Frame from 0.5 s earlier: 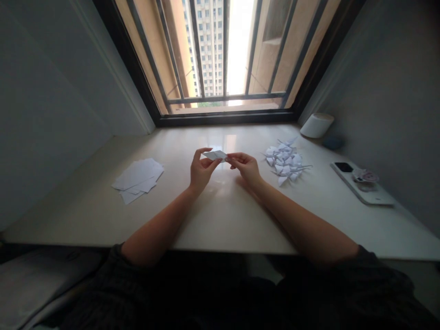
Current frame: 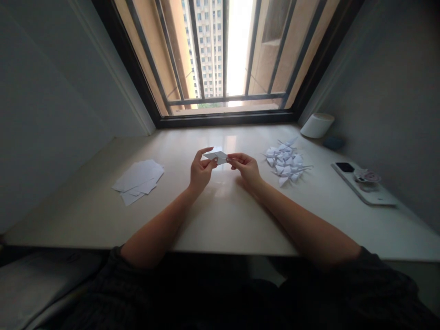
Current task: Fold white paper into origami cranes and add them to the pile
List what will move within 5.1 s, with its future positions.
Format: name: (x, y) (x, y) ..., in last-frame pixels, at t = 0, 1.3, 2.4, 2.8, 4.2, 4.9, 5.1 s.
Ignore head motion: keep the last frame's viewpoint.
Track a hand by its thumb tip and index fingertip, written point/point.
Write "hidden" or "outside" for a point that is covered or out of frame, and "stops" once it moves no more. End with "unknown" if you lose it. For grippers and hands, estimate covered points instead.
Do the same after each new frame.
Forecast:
left hand: (219, 159)/(213, 149) (220, 160)/(212, 157) (223, 163)/(221, 154) (221, 162)/(219, 154) (223, 162)/(222, 160) stops

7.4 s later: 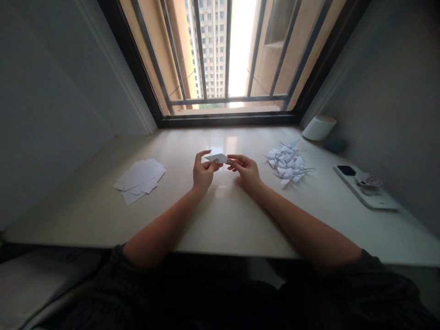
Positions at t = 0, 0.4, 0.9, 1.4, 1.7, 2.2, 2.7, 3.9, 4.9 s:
partly folded white paper crane: (217, 159) (221, 159) (218, 158) (217, 159) (222, 167) (224, 160) (224, 160) (226, 159) (228, 158)
left hand: (220, 159)/(211, 153) (223, 160)/(215, 155) (217, 157)/(208, 152) (216, 160)/(210, 151) (220, 167)/(222, 154) (226, 166)/(224, 155) (222, 162)/(222, 157) (224, 163)/(221, 161) (223, 162)/(222, 155)

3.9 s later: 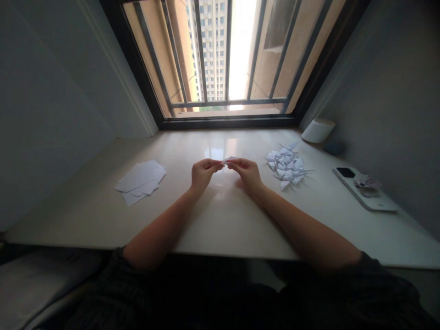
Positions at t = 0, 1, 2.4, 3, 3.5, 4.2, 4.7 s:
right hand: (228, 165)/(227, 162) (230, 163)/(229, 162) (231, 162)/(231, 160) (231, 163)/(231, 159) (231, 162)/(232, 159) stops

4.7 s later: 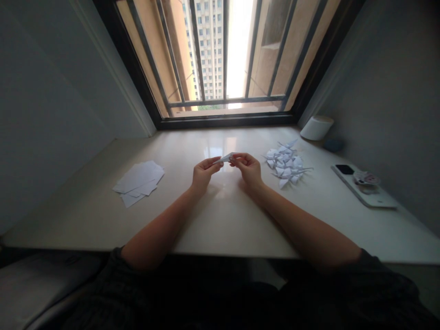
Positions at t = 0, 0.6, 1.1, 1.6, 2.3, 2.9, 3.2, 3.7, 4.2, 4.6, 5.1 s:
left hand: (223, 164)/(220, 158) (223, 165)/(222, 157) (220, 161)/(220, 158) (230, 170)/(228, 174) (231, 171)/(230, 174) (222, 164)/(224, 169) (222, 164)/(224, 166) (221, 162)/(220, 167) (222, 161)/(217, 162) (226, 166)/(222, 159) (225, 165)/(223, 161)
right hand: (231, 159)/(234, 158) (233, 157)/(235, 157) (237, 155)/(239, 153) (232, 160)/(239, 160) (228, 162)/(229, 157) (230, 161)/(233, 152) (225, 166)/(227, 153) (225, 165)/(224, 162) stops

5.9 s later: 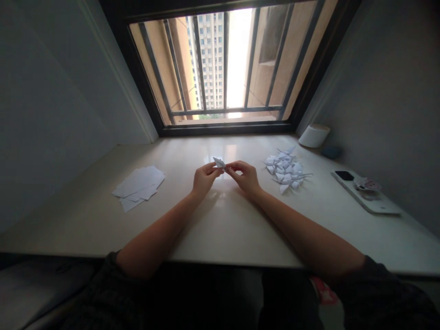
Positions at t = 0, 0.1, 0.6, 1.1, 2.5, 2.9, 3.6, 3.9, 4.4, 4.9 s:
left hand: (224, 169)/(223, 164) (225, 170)/(224, 164) (225, 171)/(226, 168) (226, 171)/(223, 171) (224, 168)/(224, 168) (223, 167)/(221, 169) (223, 166)/(221, 173) (221, 165)/(218, 173) stops
right hand: (227, 169)/(226, 168) (226, 169)/(226, 168) (226, 168)/(225, 168) (226, 168)/(228, 169) (225, 167)/(224, 168) (226, 167)/(223, 167) (221, 174)/(221, 173) (220, 174)/(219, 174) (221, 176)/(217, 170) (220, 179)/(219, 171)

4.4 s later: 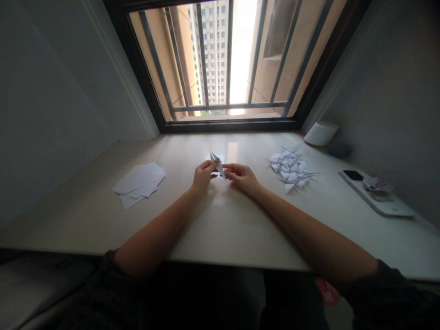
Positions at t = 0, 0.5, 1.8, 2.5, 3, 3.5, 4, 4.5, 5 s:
partly folded white paper crane: (218, 165) (219, 168) (225, 170) (225, 169) (226, 167) (228, 166) (227, 168) (225, 167) (224, 166)
left hand: (220, 159)/(218, 167) (221, 160)/(220, 168) (226, 165)/(225, 172) stops
right hand: (223, 173)/(219, 167) (223, 177)/(221, 169) (224, 174)/(223, 174) (224, 172)/(226, 172) (226, 169)/(226, 170) (228, 165)/(229, 165) stops

